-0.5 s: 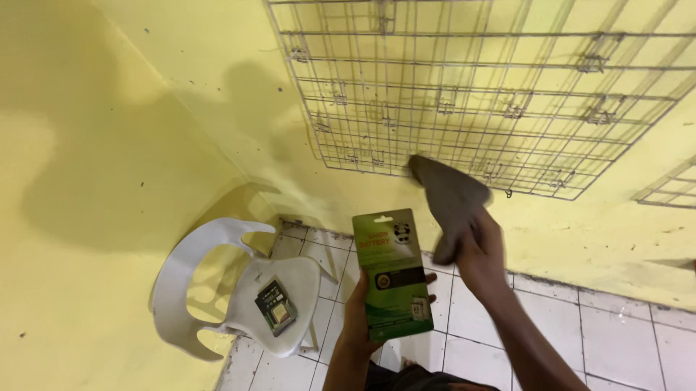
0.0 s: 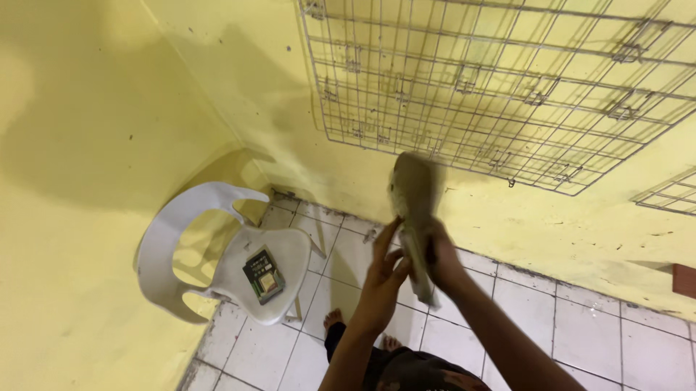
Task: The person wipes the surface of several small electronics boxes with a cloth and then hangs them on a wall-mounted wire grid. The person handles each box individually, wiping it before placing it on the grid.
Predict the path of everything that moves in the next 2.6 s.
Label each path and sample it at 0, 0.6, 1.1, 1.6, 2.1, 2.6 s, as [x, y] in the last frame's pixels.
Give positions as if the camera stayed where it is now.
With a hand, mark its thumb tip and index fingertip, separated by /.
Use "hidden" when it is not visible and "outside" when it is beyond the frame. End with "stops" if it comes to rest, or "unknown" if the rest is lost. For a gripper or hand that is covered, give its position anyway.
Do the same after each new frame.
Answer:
green electronics box: [415, 258] [311, 264] [256, 293] [214, 323] [285, 252] [464, 201]
dark gray cloth: [418, 206] [308, 243] [249, 258] [240, 273] [213, 264] hidden
left hand: [409, 261]/[391, 225] [330, 287]/[312, 245] [266, 315]/[243, 288] [210, 328]/[208, 320] [279, 261]/[282, 243] [427, 245]/[421, 165]
right hand: [419, 223]/[411, 208] [302, 273]/[296, 240] [276, 239]/[276, 234] [263, 272]/[264, 268] [294, 259]/[300, 241] [478, 236]/[506, 206]

